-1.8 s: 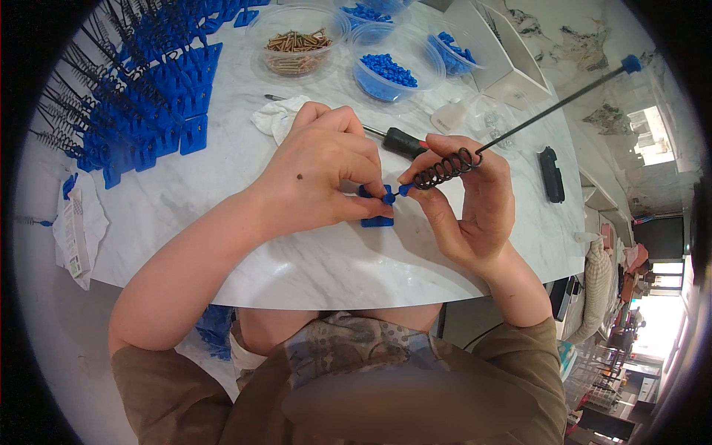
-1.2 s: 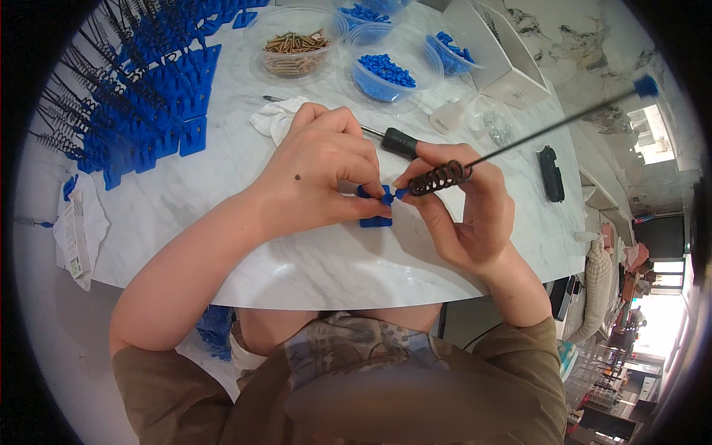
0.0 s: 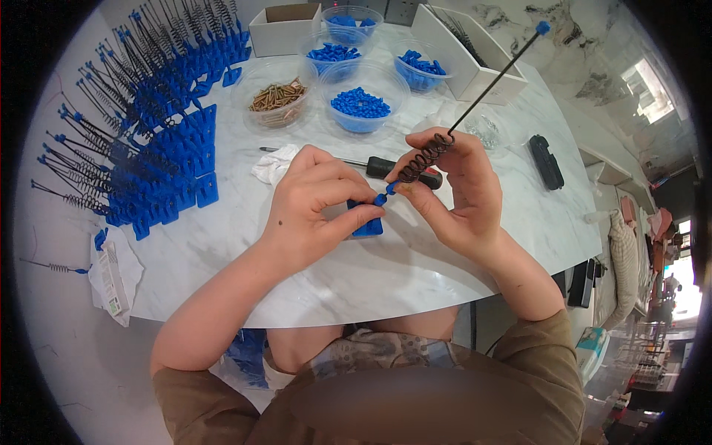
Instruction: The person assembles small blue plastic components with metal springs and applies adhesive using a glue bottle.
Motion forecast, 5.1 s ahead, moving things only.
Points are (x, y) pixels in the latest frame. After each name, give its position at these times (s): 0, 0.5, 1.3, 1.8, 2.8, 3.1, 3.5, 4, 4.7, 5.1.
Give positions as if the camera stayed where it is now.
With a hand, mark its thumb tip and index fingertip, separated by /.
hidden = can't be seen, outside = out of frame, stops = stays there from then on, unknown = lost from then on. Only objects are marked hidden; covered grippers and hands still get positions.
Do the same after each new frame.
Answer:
blue plastic base: (368, 220) (373, 226) (376, 236) (374, 235) (375, 238) stops
black spring rod with blue ends: (445, 140) (445, 126) (448, 116) (447, 116) (449, 118) (450, 117) (456, 118) (460, 112) stops
left hand: (372, 216)/(369, 203) (380, 219)/(374, 206) (385, 228)/(387, 211) (382, 225)/(383, 210) (383, 225)/(385, 214) (384, 225)/(386, 214) (384, 227)/(386, 213) (381, 232)/(382, 219) stops
right hand: (404, 186)/(420, 135) (409, 188)/(419, 126) (414, 189)/(393, 160) (406, 193)/(397, 179) (408, 198)/(398, 180) (403, 204)/(395, 184) (401, 208)/(399, 196) stops

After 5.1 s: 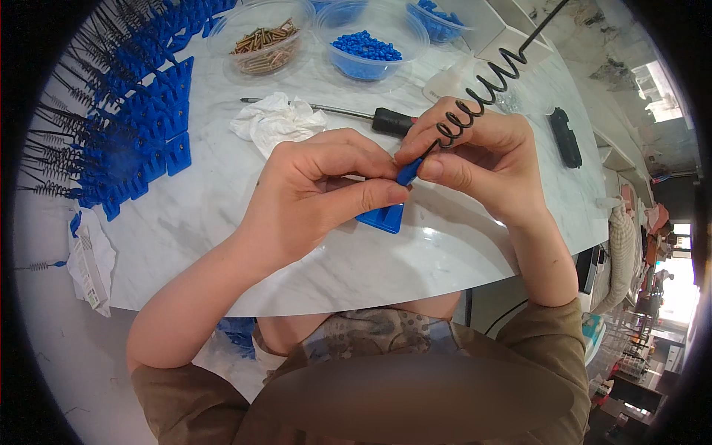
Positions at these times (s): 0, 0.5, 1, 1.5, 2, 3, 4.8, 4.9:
blue plastic base: (384, 215) (383, 216) (382, 217) (381, 216) (381, 213) (373, 214) (359, 218) (354, 215)
black spring rod with blue ends: (508, 62) (510, 64) (512, 65) (511, 63) (498, 48) (464, 48) (422, 26) (423, 28)
left hand: (392, 203)/(392, 188) (389, 203)/(394, 185) (389, 204)/(395, 185) (389, 204)/(392, 183) (395, 194)/(395, 180) (384, 190)/(392, 187) (368, 173)/(366, 211) (361, 168)/(362, 209)
right hand: (419, 172)/(421, 160) (419, 174)/(420, 158) (420, 176)/(419, 159) (420, 173)/(417, 158) (417, 169)/(420, 154) (415, 160)/(411, 154) (428, 133)/(392, 137) (426, 136)/(389, 137)

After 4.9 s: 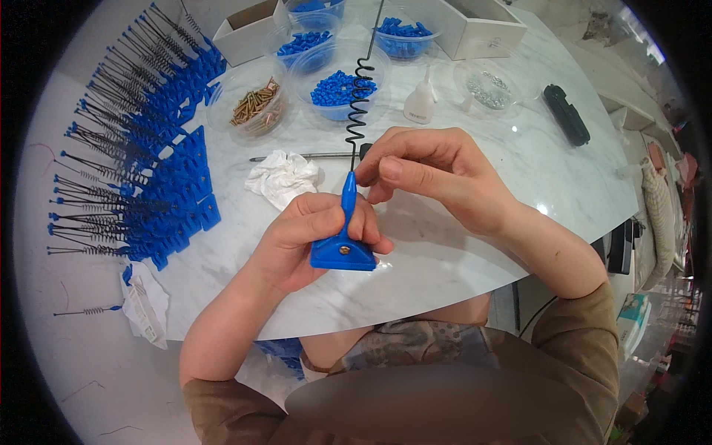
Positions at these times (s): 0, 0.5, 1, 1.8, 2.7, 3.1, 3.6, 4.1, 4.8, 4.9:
blue plastic base: (344, 248) (355, 262) (363, 268) (362, 276) (366, 282) (365, 284) (362, 280) (359, 279) (356, 281) (354, 282)
black spring rod with blue ends: (364, 67) (386, 77) (401, 84) (443, 112) (477, 155) (478, 160) (462, 147) (462, 151) (456, 154) (456, 154)
left hand: (339, 210)/(355, 240) (344, 226)/(367, 252) (364, 235)/(373, 256) (378, 247)/(391, 250) (387, 267)/(386, 261) (386, 267)/(384, 263) (384, 260)/(384, 257) (384, 258)/(382, 257) (377, 262)/(377, 261) (376, 263)/(377, 260)
right hand: (390, 169)/(365, 175) (380, 189)/(363, 186) (386, 210)/(383, 200) (396, 235)/(390, 217) (408, 257)/(399, 236) (405, 263)/(394, 241) (404, 244)/(399, 227) unknown

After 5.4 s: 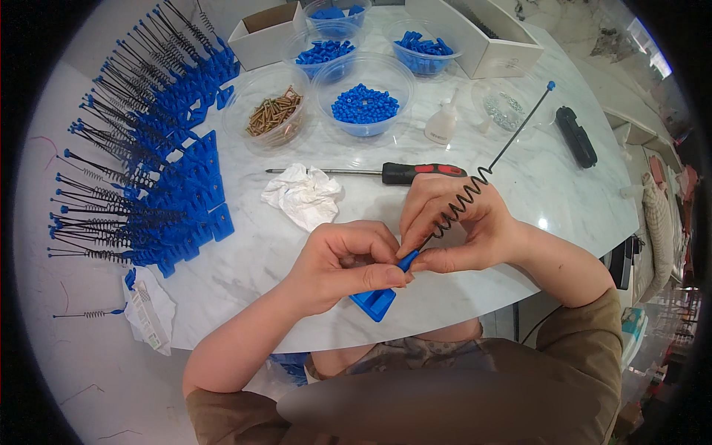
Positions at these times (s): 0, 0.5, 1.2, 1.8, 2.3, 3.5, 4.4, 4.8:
black spring rod with blue ends: (481, 179) (481, 171) (484, 179) (486, 184) (482, 193) (483, 203) (469, 185) (462, 178)

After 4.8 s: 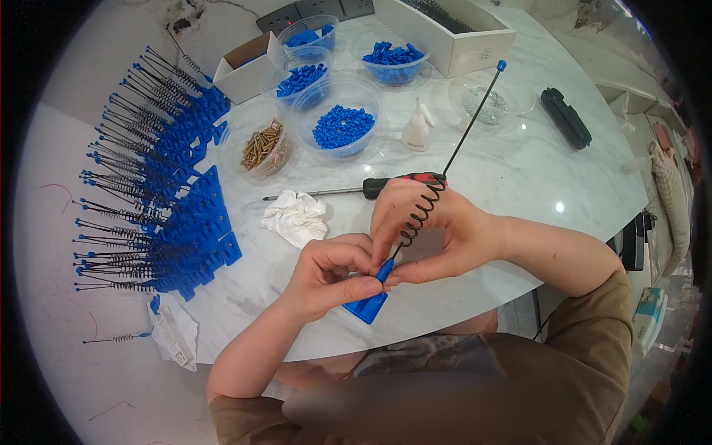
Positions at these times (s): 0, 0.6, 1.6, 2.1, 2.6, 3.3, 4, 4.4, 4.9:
black spring rod with blue ends: (436, 185) (424, 173) (431, 177) (437, 176) (455, 186) (464, 209) (440, 180) (446, 189) (453, 196)
right hand: (398, 281)/(392, 264) (396, 274)/(399, 251) (398, 267)/(393, 254) (397, 270)/(393, 255) (398, 279)/(388, 264) (398, 279)/(387, 269) (398, 263)/(397, 253) (399, 267)/(397, 254) (403, 271)/(399, 259)

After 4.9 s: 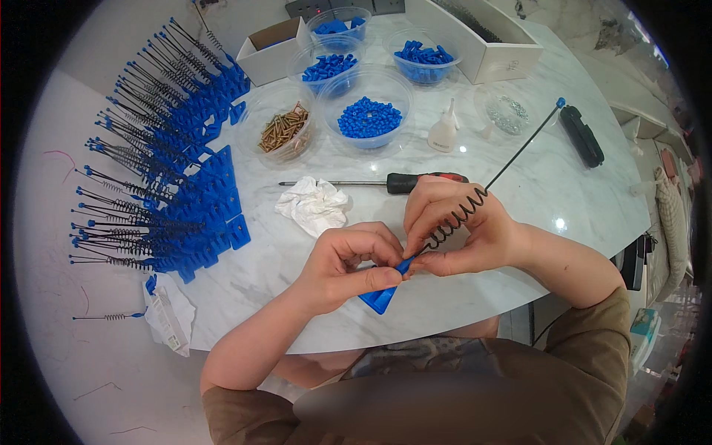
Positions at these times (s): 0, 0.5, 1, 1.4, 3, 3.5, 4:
black spring rod with blue ends: (476, 198) (484, 206) (488, 216) (487, 222) (486, 239) (478, 244) (464, 238)
right hand: (421, 268)/(419, 255) (422, 274)/(421, 258) (424, 277)/(420, 262) (424, 282)/(421, 267) (427, 287)/(421, 274) (425, 286)/(422, 274) (421, 285)/(417, 273)

